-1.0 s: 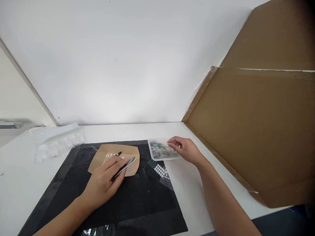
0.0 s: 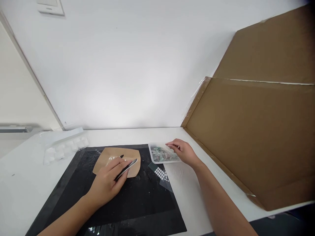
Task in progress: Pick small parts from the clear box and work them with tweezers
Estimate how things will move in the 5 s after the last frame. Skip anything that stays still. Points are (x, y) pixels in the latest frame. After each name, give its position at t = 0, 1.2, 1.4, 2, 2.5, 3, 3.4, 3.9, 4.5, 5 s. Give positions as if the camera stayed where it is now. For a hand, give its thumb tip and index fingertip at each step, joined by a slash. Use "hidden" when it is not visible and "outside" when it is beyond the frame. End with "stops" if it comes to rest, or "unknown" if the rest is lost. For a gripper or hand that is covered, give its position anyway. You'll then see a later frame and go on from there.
black and silver tweezers: (126, 169) (125, 167) (125, 167) (125, 167) (122, 161) (120, 160) (121, 163) (126, 163) stops
left hand: (126, 170)/(133, 161) (126, 168)/(133, 159) (126, 168)/(132, 160) (126, 168)/(133, 158) (125, 162)/(125, 154) (123, 161)/(125, 156) (125, 162)/(126, 170) (129, 166)/(134, 168) (127, 166)/(132, 170) (128, 167)/(132, 171)
right hand: (169, 144)/(166, 146) (168, 144)/(167, 147) (168, 144)/(167, 147) (167, 143)/(164, 144) (163, 145)/(164, 146) (132, 156)/(133, 156) (132, 158)/(131, 159) (134, 157)/(134, 158) (136, 160)/(134, 162) (136, 157)/(134, 159)

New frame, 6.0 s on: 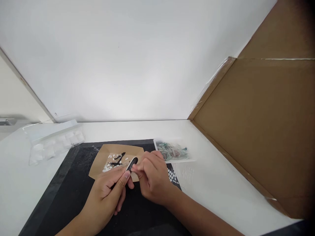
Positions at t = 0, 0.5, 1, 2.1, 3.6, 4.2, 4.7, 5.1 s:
right hand: (139, 163)/(141, 173) (139, 159)/(142, 169) (139, 157)/(142, 166) (136, 160)/(140, 170) (138, 158)/(140, 165) (137, 160)/(138, 166) (136, 158)/(138, 164) (133, 162)/(137, 152)

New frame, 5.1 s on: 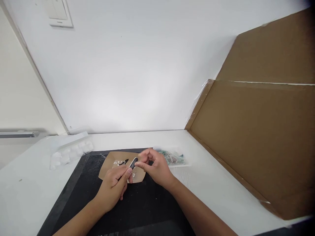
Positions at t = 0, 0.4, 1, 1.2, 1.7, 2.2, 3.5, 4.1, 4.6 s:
black and silver tweezers: (131, 166) (136, 170) (137, 170) (138, 170) (136, 169) (137, 172) (134, 169) stops
left hand: (132, 169)/(131, 183) (134, 173)/(132, 188) (134, 175)/(132, 189) (135, 175)/(133, 189) (133, 174)/(132, 188) (135, 176)/(132, 189) (132, 173)/(130, 185) stops
right hand: (136, 164)/(139, 156) (136, 173)/(139, 160) (137, 174)/(140, 165) (139, 173)/(143, 163) (170, 147)/(166, 140) (173, 147)/(171, 146) (174, 149)/(171, 142) (169, 163)/(168, 153) (171, 156)/(170, 153)

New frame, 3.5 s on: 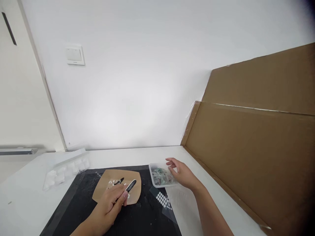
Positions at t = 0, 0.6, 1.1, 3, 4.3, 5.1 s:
right hand: (169, 167)/(166, 159) (165, 182)/(164, 171) (167, 174)/(166, 171) (168, 164)/(168, 166) (158, 169)/(160, 172) (155, 175)/(154, 171)

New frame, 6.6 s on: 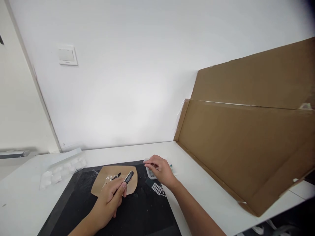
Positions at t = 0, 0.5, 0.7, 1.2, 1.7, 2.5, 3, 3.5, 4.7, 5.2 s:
right hand: (146, 164)/(143, 163) (140, 169)/(141, 173) (135, 175)/(135, 178) (135, 180)/(135, 183) (135, 180)/(136, 184) (138, 173)/(139, 178) (136, 178)/(137, 181) (134, 180)/(136, 184) (135, 177)/(137, 182) (133, 181)/(135, 186)

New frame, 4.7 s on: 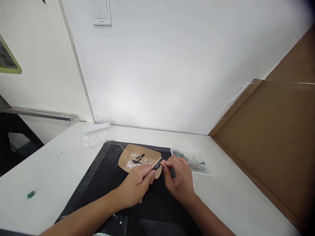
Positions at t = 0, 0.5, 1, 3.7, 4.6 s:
black and silver tweezers: (155, 167) (154, 167) (155, 165) (149, 161) (148, 161)
left hand: (156, 171)/(152, 183) (155, 170)/(151, 182) (155, 169)/(151, 182) (153, 166)/(152, 172) (152, 165)/(154, 165)
right hand: (163, 164)/(165, 170) (161, 167)/(163, 173) (163, 164)/(163, 168) (200, 147)/(195, 151) (189, 157)/(185, 143)

